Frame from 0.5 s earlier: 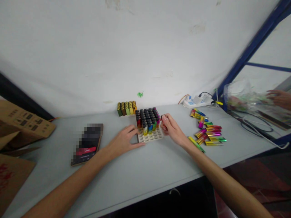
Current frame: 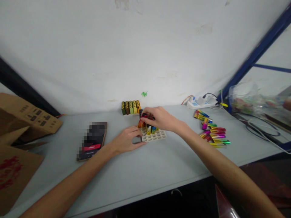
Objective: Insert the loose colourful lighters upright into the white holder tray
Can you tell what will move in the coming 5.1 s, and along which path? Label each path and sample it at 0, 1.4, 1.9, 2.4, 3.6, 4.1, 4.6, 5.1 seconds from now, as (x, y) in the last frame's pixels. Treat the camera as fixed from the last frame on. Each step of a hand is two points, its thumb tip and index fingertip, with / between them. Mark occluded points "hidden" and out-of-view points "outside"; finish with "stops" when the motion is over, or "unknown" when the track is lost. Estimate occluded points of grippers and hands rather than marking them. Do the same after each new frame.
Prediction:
gold lighter: hidden hidden hidden hidden (198, 146) (197, 145) (196, 144) (184, 131)
red and gold lighter: hidden hidden hidden hidden (192, 153) (190, 148) (186, 146) (186, 146)
pink and gold lighter: hidden hidden (201, 132) hidden (175, 137) stops
pink and gold lighter: hidden hidden (200, 126) hidden (171, 126) stops
green and gold lighter: (203, 146) (203, 146) (203, 146) (203, 146) (203, 146) (186, 147) (180, 143) (180, 143)
blue and gold lighter: (203, 113) (203, 113) (203, 113) hidden (187, 115) stops
right hand: (141, 120)/(142, 119) (206, 133)/(202, 123) (202, 124)/(202, 115) unknown

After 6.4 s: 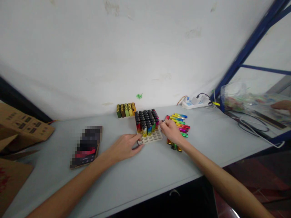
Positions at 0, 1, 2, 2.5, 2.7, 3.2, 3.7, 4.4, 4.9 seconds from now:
gold lighter: (164, 124) (157, 128) (148, 135) (145, 135) stops
red and gold lighter: (180, 148) (180, 148) (180, 148) (180, 146) (180, 146) (181, 144) (186, 138) (171, 125) (165, 127)
left hand: (141, 144)/(139, 143) (141, 144)/(136, 145) (143, 145)/(137, 146) (143, 145)/(135, 147) (143, 145)/(135, 147) (142, 145)/(137, 146) (141, 144)/(136, 146) stops
right hand: (158, 122)/(164, 130) (157, 128)/(160, 130) (150, 135)/(155, 137) (147, 136)/(152, 139) (149, 136)/(153, 140) (180, 149)/(177, 147) (186, 141)/(184, 140) (166, 126)/(168, 131) (159, 125)/(165, 133)

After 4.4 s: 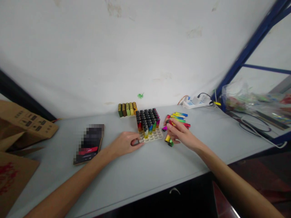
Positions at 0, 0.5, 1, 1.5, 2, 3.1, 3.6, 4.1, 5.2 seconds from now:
red and gold lighter: (172, 124) (166, 126) (143, 124) (141, 128) stops
pink and gold lighter: (168, 138) (168, 138) (168, 138) (168, 138) (168, 138) (172, 124) (168, 123) (165, 124) (159, 124)
left hand: (142, 143)/(134, 145) (142, 142)/(135, 145) (143, 143)/(138, 145) stops
right hand: (167, 125)/(168, 130) (159, 124)/(166, 132) (139, 123)/(145, 124) (137, 131)/(139, 128) (140, 123)/(138, 122) (169, 120)/(168, 126) (162, 120)/(170, 130) (163, 122)/(164, 127) (166, 128)/(165, 128)

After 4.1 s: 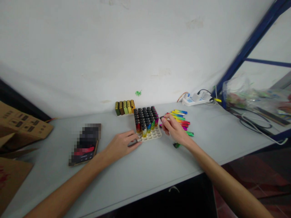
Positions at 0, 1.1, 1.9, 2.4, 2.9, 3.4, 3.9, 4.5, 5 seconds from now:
pink and gold lighter: (163, 122) (157, 122) (157, 122) (157, 122) (157, 122) hidden hidden hidden hidden
pink and gold lighter: hidden (164, 125) (172, 124) (170, 127) (164, 126) (159, 124) stops
pink and gold lighter: (184, 129) (184, 129) (184, 129) (184, 129) (184, 129) (184, 129) (184, 129) (181, 127) (176, 122)
right hand: (162, 120)/(162, 126) (164, 126)/(163, 126) (163, 120)/(171, 130) (163, 125)/(171, 134) (161, 122)/(164, 127) (157, 127)/(162, 129) (193, 139)/(190, 133) (182, 129)/(180, 127) (178, 116)/(175, 120)

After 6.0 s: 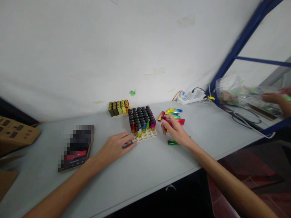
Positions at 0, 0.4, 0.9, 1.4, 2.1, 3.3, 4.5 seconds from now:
pink and gold lighter: (165, 124) (158, 125) (154, 127) stops
green and gold lighter: (173, 142) (173, 142) (173, 142) (172, 129) (161, 131) (148, 128) (149, 127)
right hand: (162, 122)/(163, 126) (157, 126)/(160, 129) (162, 134)/(164, 132) (168, 134)/(170, 134) (160, 122)/(161, 135) (146, 128)/(148, 127) (178, 133)/(175, 131)

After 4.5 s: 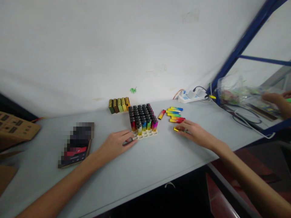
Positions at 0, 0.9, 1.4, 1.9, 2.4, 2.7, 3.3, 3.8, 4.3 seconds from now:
green and gold lighter: (182, 131) (170, 124) (167, 125) (161, 127) (151, 127) stops
green and gold lighter: (174, 115) (174, 115) (174, 115) hidden hidden hidden (174, 114) (174, 113) (168, 121)
right hand: (178, 131)/(175, 130) (168, 115)/(167, 124) (164, 117)/(169, 130) (158, 128)/(157, 126) (150, 130)/(150, 126) (148, 131)/(148, 127) (178, 113)/(177, 112) (175, 114)/(176, 112) (166, 118)/(164, 123)

